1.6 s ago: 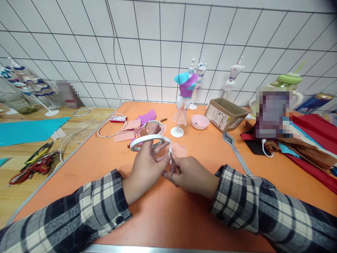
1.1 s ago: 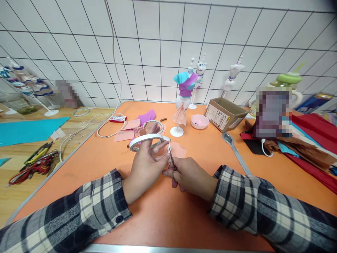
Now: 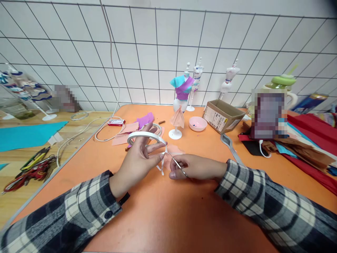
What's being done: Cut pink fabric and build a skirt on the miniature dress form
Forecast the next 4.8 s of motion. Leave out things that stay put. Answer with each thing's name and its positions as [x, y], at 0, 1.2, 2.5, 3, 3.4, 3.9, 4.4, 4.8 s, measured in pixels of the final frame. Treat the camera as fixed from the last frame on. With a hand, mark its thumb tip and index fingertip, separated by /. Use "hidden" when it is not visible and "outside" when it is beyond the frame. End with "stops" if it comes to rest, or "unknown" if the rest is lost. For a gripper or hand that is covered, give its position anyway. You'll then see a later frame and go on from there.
white double-sided tape roll: [146, 138] [140, 135] [148, 136] [156, 139] [160, 140] [152, 135] [139, 126] [155, 138]
small metal scissors: [177, 164] [206, 136] [179, 155] [179, 155] [181, 155] [181, 152] [195, 138] [176, 172]
left hand: [167, 152]/[156, 122] [159, 143]/[149, 121] [163, 145]/[165, 141] [160, 141]/[167, 139] [165, 148]/[168, 148] [160, 142]/[159, 141] [146, 130]/[145, 131] [162, 143]/[159, 145]
right hand: [168, 175]/[176, 172] [190, 137]/[192, 134] [169, 162]/[167, 160] [165, 165]/[169, 164] [164, 165]/[166, 161] [167, 158]/[164, 153] [181, 145]/[180, 150] [163, 190]/[173, 194]

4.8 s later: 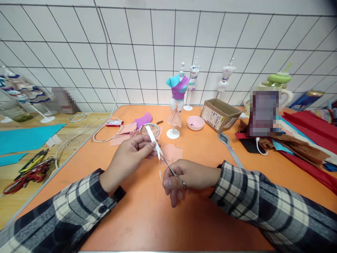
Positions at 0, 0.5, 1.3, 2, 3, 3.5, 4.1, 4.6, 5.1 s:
white double-sided tape roll: [152, 138] [156, 142] [158, 143] [153, 144] [142, 138] [143, 141] [146, 143] [144, 142] [147, 145]
small metal scissors: [172, 171] [171, 170] [173, 173] [202, 144] [176, 155] [191, 138] [169, 172] [169, 170] [169, 169]
left hand: [159, 143]/[156, 144] [164, 155]/[160, 143] [164, 150]/[165, 145] [154, 139]/[159, 142] [159, 145]/[155, 139] [158, 153]/[155, 143] [161, 156]/[159, 145] [162, 155]/[158, 140] [164, 159]/[160, 141]
right hand: [158, 188]/[170, 193] [156, 182]/[168, 189] [157, 189]/[165, 191] [180, 149]/[184, 151] [161, 169]/[165, 160] [174, 148]/[174, 146] [160, 188]/[172, 191] [160, 184]/[173, 188] [159, 184]/[173, 182]

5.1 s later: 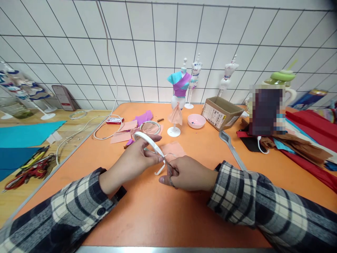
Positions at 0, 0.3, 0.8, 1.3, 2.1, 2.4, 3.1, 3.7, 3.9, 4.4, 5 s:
white double-sided tape roll: [148, 143] [148, 143] [148, 143] [145, 140] [136, 129] [149, 140] [146, 139] [140, 129] [143, 132] [149, 140] [153, 139]
small metal scissors: [170, 167] [170, 167] [170, 167] [171, 165] [187, 141] [179, 152] [177, 147] [181, 147] [182, 146] [183, 144] [180, 144]
left hand: [165, 157]/[161, 139] [165, 158]/[161, 139] [164, 157]/[160, 138] [163, 156]/[159, 137] [149, 135]/[150, 133] [161, 146]/[162, 147] [161, 148]/[155, 147] [143, 128]/[148, 126] [142, 127]/[149, 127] [149, 140]/[154, 135] [139, 136]/[144, 124]
right hand: [160, 182]/[173, 180] [160, 181]/[173, 176] [162, 181]/[172, 184] [161, 181]/[173, 180] [170, 148]/[174, 152] [168, 158]/[165, 150] [168, 159]/[168, 157] [169, 157]/[168, 152] [170, 155]/[168, 152] [170, 153]/[169, 149] [168, 154]/[177, 150]

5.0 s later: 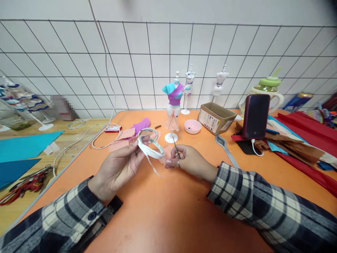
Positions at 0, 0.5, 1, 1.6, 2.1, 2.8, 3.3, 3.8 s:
white double-sided tape roll: [151, 147] [144, 140] [151, 163] [146, 152] stops
small metal scissors: [176, 150] [184, 145] [186, 147] [181, 158] [177, 164] [177, 155] [176, 158] hidden
left hand: [137, 145]/[141, 133] [139, 145]/[143, 136] [153, 156]/[155, 151] [144, 143]/[148, 142] [184, 178]/[182, 146] [178, 163]/[184, 150] [177, 160]/[182, 157] [183, 172]/[182, 172]
right hand: [165, 162]/[174, 157] [175, 151]/[180, 142] [180, 158]/[180, 150] [178, 167]/[175, 157] [169, 171]/[172, 140] [170, 169]/[173, 141] [173, 168]/[170, 147] [173, 177]/[169, 144]

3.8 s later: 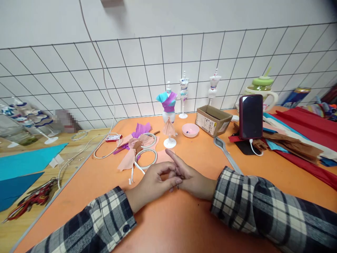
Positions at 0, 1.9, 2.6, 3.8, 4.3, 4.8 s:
left hand: [180, 178]/[180, 178] [141, 169]/[147, 168] [140, 169]/[143, 171] [138, 168]/[141, 171] [138, 168]/[140, 174] [139, 164]/[143, 168]
right hand: [170, 183]/[167, 150] [184, 156]/[182, 157] [147, 172]/[146, 174] [144, 170]/[147, 172] [144, 171]/[145, 174] [133, 186]/[131, 187]

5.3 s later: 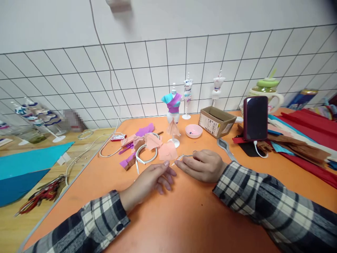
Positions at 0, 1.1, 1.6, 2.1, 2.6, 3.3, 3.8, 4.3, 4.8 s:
short strip of white tape: [174, 163] [171, 168] [174, 165] [175, 172] [173, 170] stops
left hand: [168, 160]/[173, 175] [172, 170]/[171, 176] [172, 173]/[170, 178] [174, 171]/[175, 175] [172, 172]/[174, 179] [169, 175]/[174, 180] [172, 171]/[177, 178] stops
right hand: [186, 165]/[176, 167] [177, 164]/[173, 165] [178, 160]/[178, 163] [183, 155]/[182, 157] [177, 169]/[174, 172] [176, 173]/[173, 177] [178, 170]/[173, 173] [177, 174]/[172, 177] [177, 165]/[173, 161]

